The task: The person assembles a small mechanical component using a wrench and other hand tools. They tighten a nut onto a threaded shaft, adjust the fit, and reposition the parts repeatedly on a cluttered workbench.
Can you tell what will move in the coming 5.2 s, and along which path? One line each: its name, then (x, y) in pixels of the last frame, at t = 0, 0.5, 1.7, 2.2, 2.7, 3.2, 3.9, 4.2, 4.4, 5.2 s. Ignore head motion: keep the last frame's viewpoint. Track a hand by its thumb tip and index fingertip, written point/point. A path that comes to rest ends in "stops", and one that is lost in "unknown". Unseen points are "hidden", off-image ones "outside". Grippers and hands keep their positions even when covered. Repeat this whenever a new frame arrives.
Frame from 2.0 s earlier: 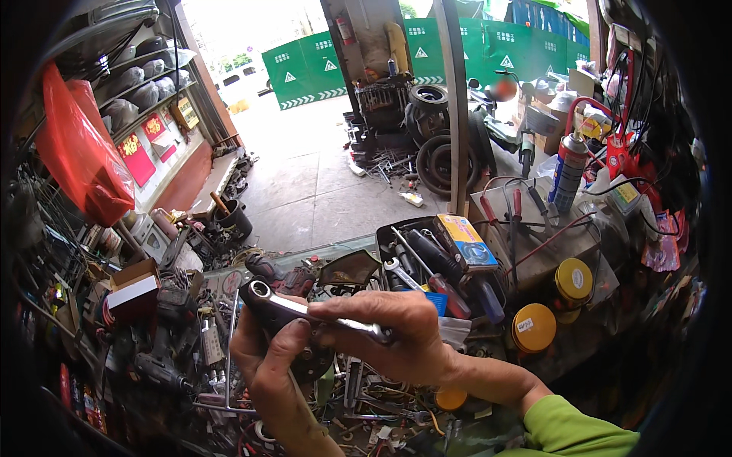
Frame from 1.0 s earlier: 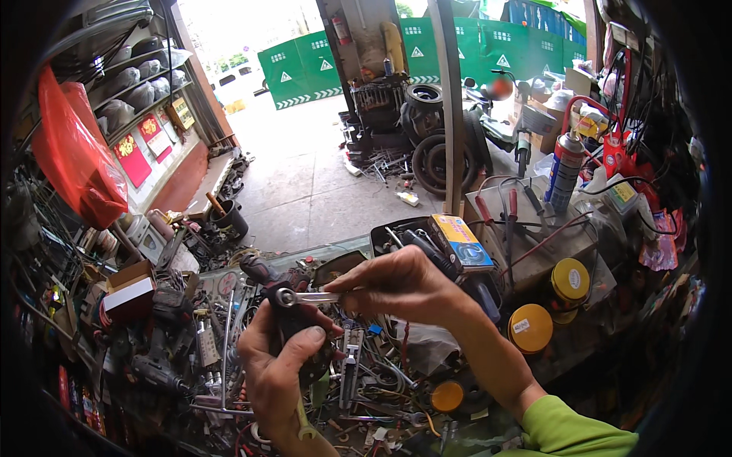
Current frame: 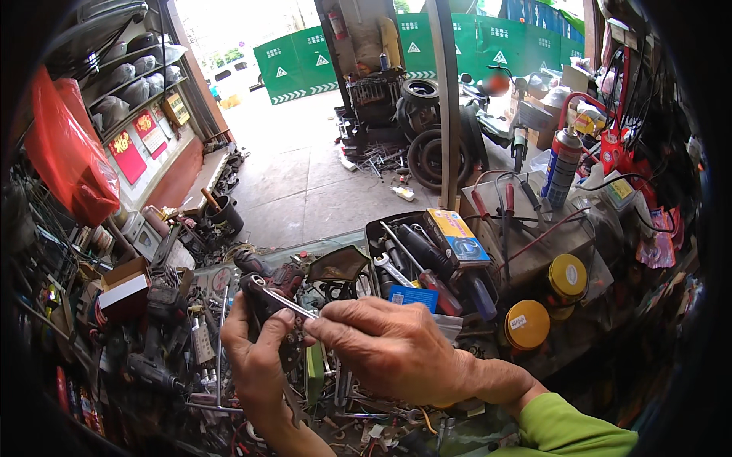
black metal component with threaded stud and nut: (268, 311) (287, 322) (346, 329) (286, 315) (285, 317) (322, 317) (328, 318) (333, 319) (329, 320) (321, 337)
silver ring wrench: (307, 313) (313, 305) (399, 281) (301, 341) (417, 297) (367, 289) (384, 303) (386, 310) (386, 314) (394, 334)
left hand: (279, 310)/(270, 293) (283, 296)/(290, 291) (371, 332)/(356, 334) (301, 298)/(298, 280) (302, 299)/(287, 268) (339, 304)/(314, 270) (350, 305)/(326, 276) (350, 311)/(330, 275) (345, 310)/(324, 272) (337, 321)/(318, 288)
right hand: (341, 345)/(312, 321) (344, 332)/(314, 310) (409, 253)/(409, 236) (332, 392)/(305, 381) (424, 273)/(432, 260) (336, 301)/(340, 287) (343, 311)/(344, 291) (340, 310)/(348, 292) (339, 311)/(345, 293) (340, 333)/(343, 308)

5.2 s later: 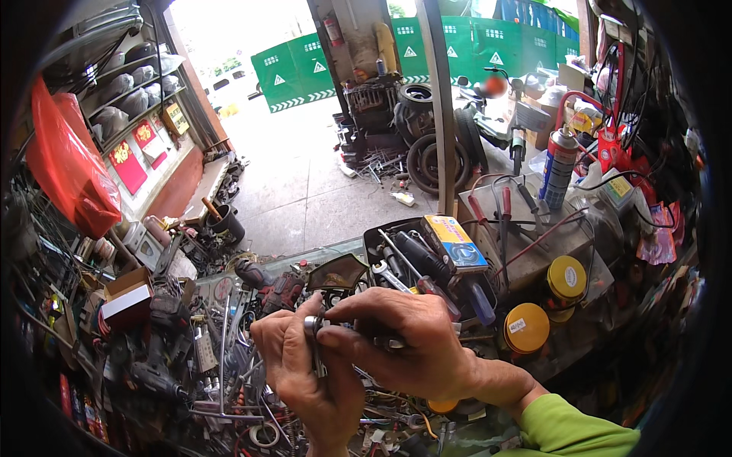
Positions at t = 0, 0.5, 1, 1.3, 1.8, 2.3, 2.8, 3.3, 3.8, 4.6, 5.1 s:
black metal component with threaded stud and nut: (317, 345) (314, 343) (298, 342) (292, 335) hidden hidden hidden hidden hidden hidden hidden
left hand: (332, 329)/(313, 298) (334, 323)/(315, 300) (314, 330)/(302, 312) (303, 320)/(320, 321) (345, 304)/(340, 306) (344, 306)/(347, 313) (352, 308)/(350, 309) (359, 295)/(358, 296) (362, 315)/(359, 314) (342, 343)/(339, 334) (315, 336)/(313, 331)
right hand: (334, 341)/(337, 318) (341, 346)/(330, 312) (332, 346)/(337, 321) (326, 339)/(336, 320) (349, 307)/(355, 289) (342, 311)/(350, 298) (341, 321)/(347, 301) (339, 314)/(346, 303) (336, 320)/(342, 308) (331, 338)/(333, 329) (317, 326)/(333, 308)

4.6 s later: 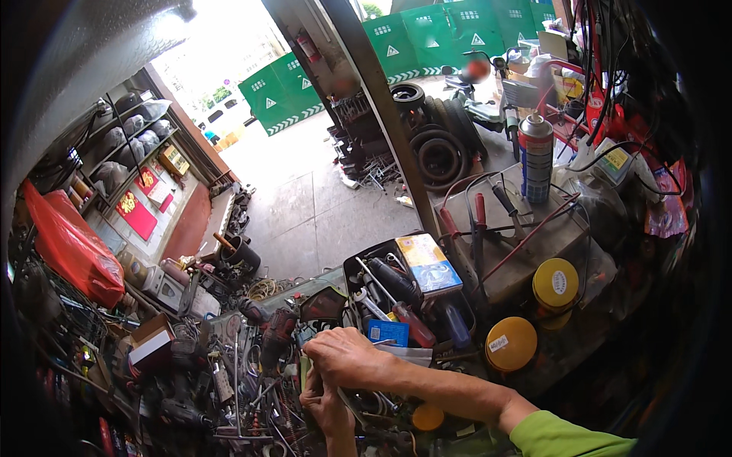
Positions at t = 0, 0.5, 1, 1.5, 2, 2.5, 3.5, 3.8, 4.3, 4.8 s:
black metal component with threaded stud and nut: hidden hidden hidden hidden hidden (311, 383) (301, 355) (284, 368) (280, 374) (276, 374)
yellowish combination wrench: (341, 394) (320, 395) (332, 409) (333, 409) (335, 408) (337, 408) (333, 405) (320, 412) hidden hidden
left hand: (329, 369)/(327, 360) (294, 368)/(293, 364) (295, 357)/(282, 355) (302, 366)/(278, 359) (313, 381)/(283, 375) (304, 368)/(293, 367) (299, 359)/(296, 358) (269, 358)/(277, 358) (261, 360)/(267, 355) (258, 372)/(259, 366)
right hand: (316, 366)/(319, 358) (290, 362)/(303, 345) (298, 365)/(305, 343) (294, 363)/(300, 347) (297, 365)/(301, 357) (291, 357)/(317, 349) (300, 357)/(309, 337) (293, 384)/(277, 339) (291, 383)/(267, 338) (287, 385)/(259, 345)

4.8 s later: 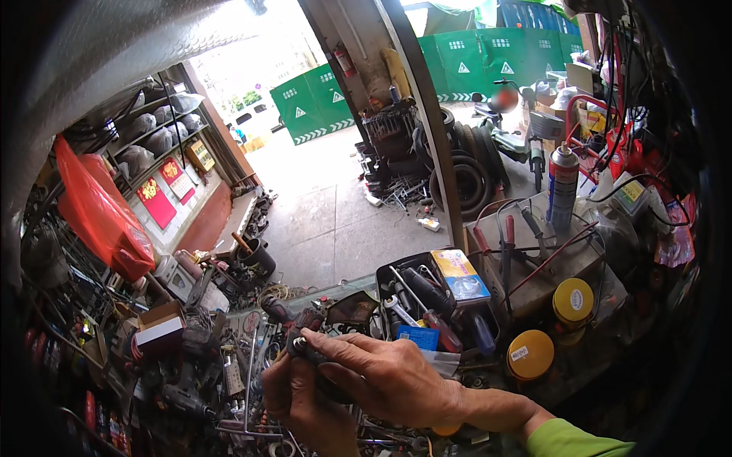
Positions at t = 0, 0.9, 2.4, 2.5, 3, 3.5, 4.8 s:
black metal component with threaded stud and nut: (315, 366) (313, 355) (322, 368) (323, 369) (325, 368) stops
left hand: (297, 363)/(297, 357) (311, 360)/(301, 340) (331, 361)/(313, 356) (336, 360)/(316, 356) (340, 358)/(317, 355) (333, 356)/(319, 355) (338, 355)/(324, 353)
right hand: (328, 376)/(306, 333) (331, 367)/(312, 325) (339, 368)/(338, 343) (339, 366)/(344, 346) (341, 363)/(341, 343) (343, 361)/(340, 342) (347, 357)/(348, 342)

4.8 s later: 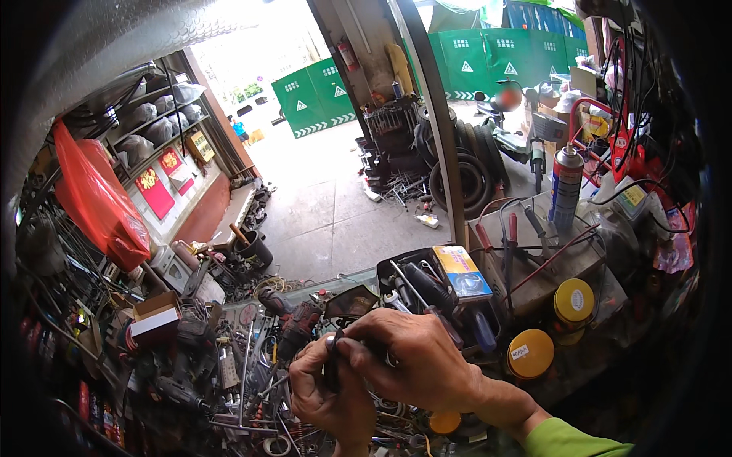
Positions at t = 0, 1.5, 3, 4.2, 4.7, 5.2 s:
black metal component with threaded stud and nut: (332, 363) (374, 355) (317, 359) (343, 361) stops
silver ring wrench: hidden (451, 359) (334, 342) (387, 338) (388, 336) (382, 337)
yellowish combination wrench: hidden (378, 400) (329, 399) (338, 403) stops
left hand: (341, 349)/(326, 347) (370, 351)/(362, 341) (291, 348)/(292, 335) (342, 361)/(334, 350) stops
right hand: (351, 351)/(353, 336) (563, 274)/(524, 324) (341, 341)/(341, 326) (396, 341)/(396, 328) (397, 337)/(398, 326) (383, 342)/(387, 329)

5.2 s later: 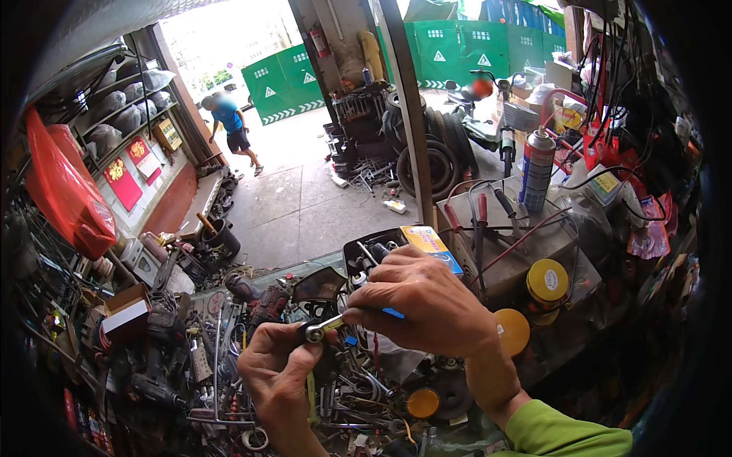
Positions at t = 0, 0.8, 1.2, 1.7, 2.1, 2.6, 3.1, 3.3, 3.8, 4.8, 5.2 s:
black metal component with threaded stud and nut: (316, 346) (308, 347) (312, 348) (316, 347) (318, 346) (312, 345) (325, 346) (328, 347) (332, 348) (314, 352) (318, 351)
silver ring wrench: (352, 316) (339, 331) (340, 331) (343, 333) (343, 335) (349, 336) (363, 338) (365, 337) (369, 327) (352, 334) (355, 323)
left hand: (311, 341)/(305, 332) (296, 340)/(288, 331) (307, 341)/(297, 329) (314, 344)/(300, 329) (318, 345)/(304, 329) (307, 346)/(300, 332) (320, 351)/(316, 337) (324, 351)/(319, 338) (329, 352)/(323, 339) (301, 347)/(293, 334) (312, 352)/(301, 337)
right hand: (353, 322)/(357, 307) (341, 332)/(360, 326) (337, 335)/(358, 328) (340, 338)/(358, 330) (339, 341)/(361, 331) (345, 347)/(351, 334) (360, 347)/(373, 335) (360, 346)/(375, 332) (365, 338)/(382, 317) (338, 340)/(381, 332) (338, 334)/(374, 319)

